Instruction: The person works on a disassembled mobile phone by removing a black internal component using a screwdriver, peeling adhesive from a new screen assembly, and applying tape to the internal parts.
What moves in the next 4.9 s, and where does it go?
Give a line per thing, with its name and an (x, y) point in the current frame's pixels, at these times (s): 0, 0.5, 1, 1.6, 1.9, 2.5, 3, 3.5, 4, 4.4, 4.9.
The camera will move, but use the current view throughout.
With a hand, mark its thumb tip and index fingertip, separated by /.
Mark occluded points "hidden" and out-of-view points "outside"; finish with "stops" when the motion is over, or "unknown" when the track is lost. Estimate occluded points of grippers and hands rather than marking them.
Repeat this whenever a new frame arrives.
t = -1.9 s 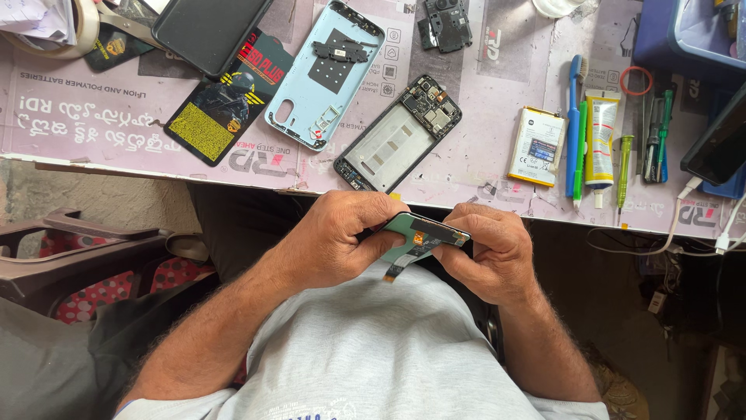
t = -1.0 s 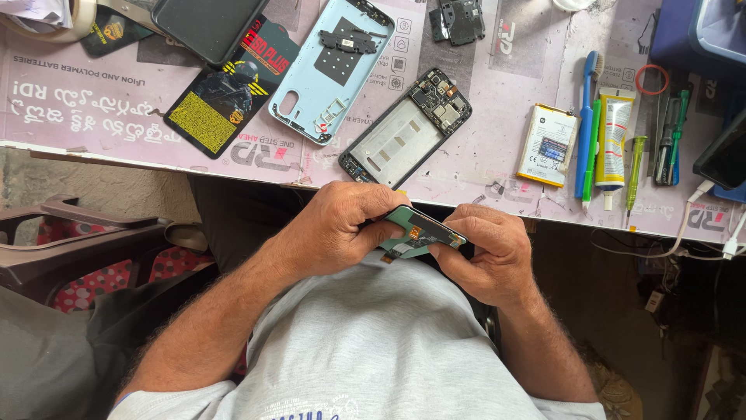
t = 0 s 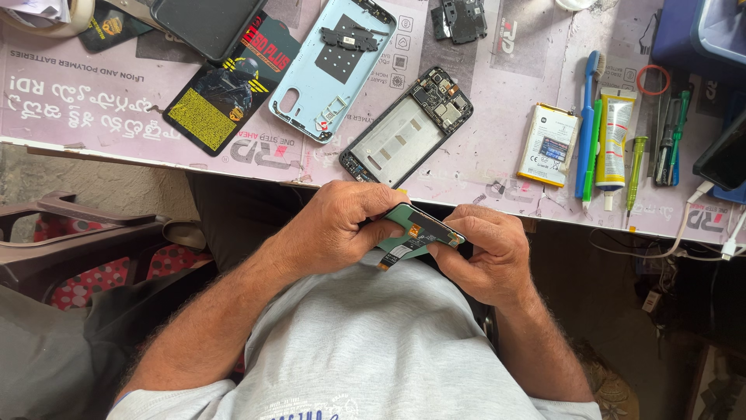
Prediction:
green-backed phone screen assembly: (416, 232) (416, 234) (415, 234) (433, 196) (425, 201) (420, 231) (404, 236) (400, 240) (393, 238) (401, 235) (401, 204)
left hand: (402, 230)/(415, 213) (402, 233)/(413, 216) (401, 233)/(414, 217) (422, 251)/(421, 180) (423, 231)/(422, 183) (393, 259)/(430, 191) (376, 290)/(412, 207) (370, 285)/(406, 206) (371, 276)/(403, 201) (384, 269)/(409, 200) (389, 214)/(391, 181)
right hand: (431, 243)/(433, 241) (431, 244)/(433, 242) (430, 244)/(431, 240) (462, 213)/(470, 196) (446, 223)/(450, 210) (494, 227)/(478, 224) (451, 242)/(447, 237) (450, 245)/(445, 239) (444, 243)/(439, 239) (461, 232)/(444, 234) (453, 232)/(442, 224)

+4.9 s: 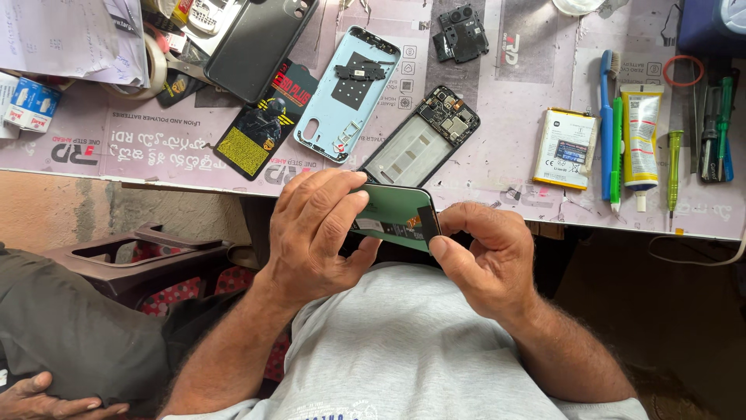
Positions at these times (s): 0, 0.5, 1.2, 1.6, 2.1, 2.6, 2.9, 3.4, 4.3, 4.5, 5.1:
green-backed phone screen assembly: (385, 217) (385, 219) (381, 219) (382, 228) (376, 239) (375, 239) (374, 239) (375, 239) (375, 238) (376, 240) (330, 245)
left hand: (378, 227)/(364, 195) (388, 226)/(363, 207) (392, 235)/(359, 205) (395, 236)/(343, 219) (390, 238)/(336, 221) (390, 238)/(337, 222) (391, 240)/(337, 222) (389, 240)/(336, 224) (391, 241)/(337, 225) (390, 241)/(336, 225) (366, 224)/(297, 236)
right hand: (439, 242)/(429, 234) (430, 230)/(433, 238) (424, 226)/(428, 237) (413, 236)/(418, 237) (385, 245)/(390, 244) (383, 244)/(389, 245) (384, 246)/(389, 244) (386, 247)/(391, 246) (389, 245)/(396, 245) (387, 247)/(393, 248) (363, 310)/(368, 278)

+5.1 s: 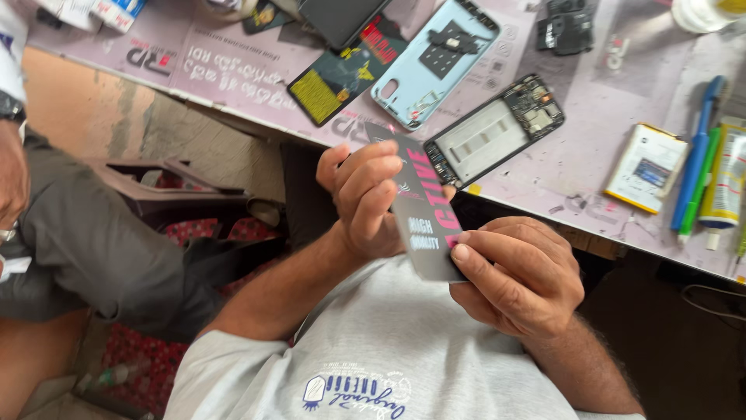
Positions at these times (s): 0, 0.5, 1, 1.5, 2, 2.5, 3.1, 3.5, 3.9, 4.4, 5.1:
green-backed phone screen assembly: (417, 204) (400, 204) (442, 219) (457, 199) (462, 196) (507, 176) (531, 112) (543, 113) (549, 113) (549, 117) (516, 134)
left hand: (451, 193)/(392, 186) (453, 182)/(398, 182) (454, 203)/(411, 163) (463, 219)/(435, 158) (461, 235)/(441, 158) (486, 210)/(483, 142) (475, 167)/(526, 79) (470, 162)/(538, 77) (475, 160)/(544, 79) (476, 163)/(544, 86) (470, 140)/(512, 118)
right hand: (437, 277)/(455, 244) (431, 282)/(448, 256) (457, 237)/(469, 223) (480, 211)/(488, 202) (496, 196)/(499, 196) (538, 189)/(532, 186) (599, 168)/(628, 169) (591, 167)/(615, 168) (590, 166)/(612, 168) (597, 166)/(616, 169) (624, 162)/(626, 171)

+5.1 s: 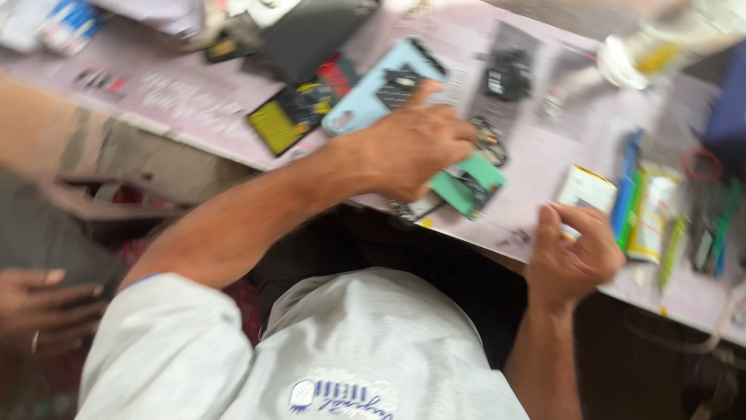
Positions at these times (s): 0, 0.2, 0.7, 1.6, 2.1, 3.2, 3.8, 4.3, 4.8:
green-backed phone screen assembly: (457, 175) (449, 177) (420, 178) stops
roll of white tape: (185, 18) (185, 18) (188, 23) (192, 31) (112, 9) (119, 0) (232, 44) (368, 97) (497, 228)
pink-handled scissors: hidden hidden hidden (252, 45) (262, 50) (227, 49) (308, 48) (596, 208) (574, 206)
left hand: (421, 174)/(457, 156) (426, 170)/(447, 170) (228, 66)/(228, 56) (213, 62)/(206, 65) (92, 5)/(104, 14) outside/(111, 8) unknown
right hand: (551, 202)/(553, 211) (547, 204)/(556, 213) (538, 200)/(546, 210) (250, 63)/(259, 44) (261, 69)/(258, 22) (238, 66)/(236, 17) (346, 86)/(338, 63) (596, 234)/(606, 219) (504, 268)/(542, 207)

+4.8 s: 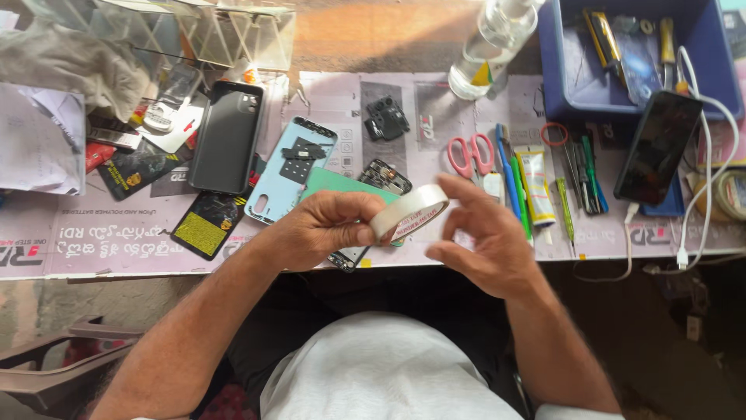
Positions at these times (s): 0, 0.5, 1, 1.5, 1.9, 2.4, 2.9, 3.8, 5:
roll of white tape: (409, 213) (409, 250) (396, 264) (388, 261) (423, 240) (416, 265) (420, 266) (412, 265) (403, 289)
left hand: (368, 240)/(385, 239) (398, 272)/(396, 239) (396, 282)/(391, 261) (383, 264)/(376, 253) (413, 260)/(407, 240) (417, 282)/(410, 264) (423, 284)/(414, 270) (421, 282)/(404, 272) (413, 299)/(398, 283)
right hand: (435, 243)/(443, 190) (429, 259)/(436, 223) (411, 283)/(408, 251) (426, 257)/(410, 241) (448, 236)/(430, 223) (431, 258)/(421, 243) (432, 270)/(422, 251) (432, 264)/(420, 248) (418, 293)/(410, 270)

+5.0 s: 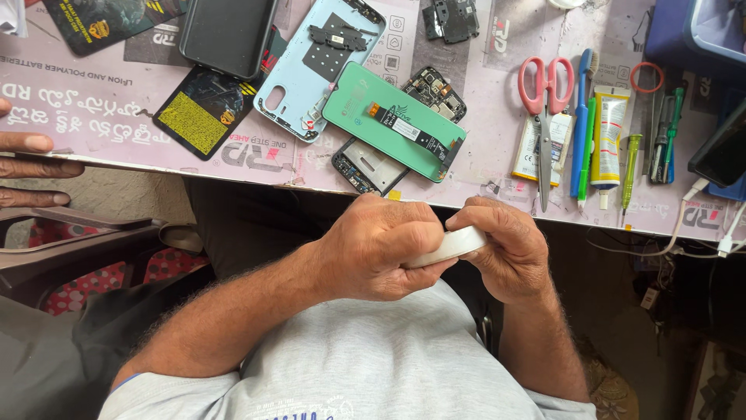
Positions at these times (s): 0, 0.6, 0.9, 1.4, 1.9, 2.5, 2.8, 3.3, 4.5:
roll of white tape: (444, 247) (442, 245) (451, 244) (453, 247) (450, 243) (448, 239) (449, 236) (450, 241) (481, 188)
left hand: (456, 263)/(445, 243) (453, 265)/(438, 250) (459, 263)/(453, 248) (467, 269)/(458, 249) (464, 261)/(457, 239) (463, 257)/(455, 236) (464, 255)/(448, 245) (467, 259)/(451, 218) (434, 202)/(428, 211)
right hand: (460, 255)/(453, 223) (460, 253)/(450, 225) (464, 253)/(454, 226) (471, 254)/(459, 229) (470, 249)/(457, 225) (467, 247)/(455, 224) (472, 246)/(459, 221) (480, 255)/(467, 225) (457, 229)/(488, 211)

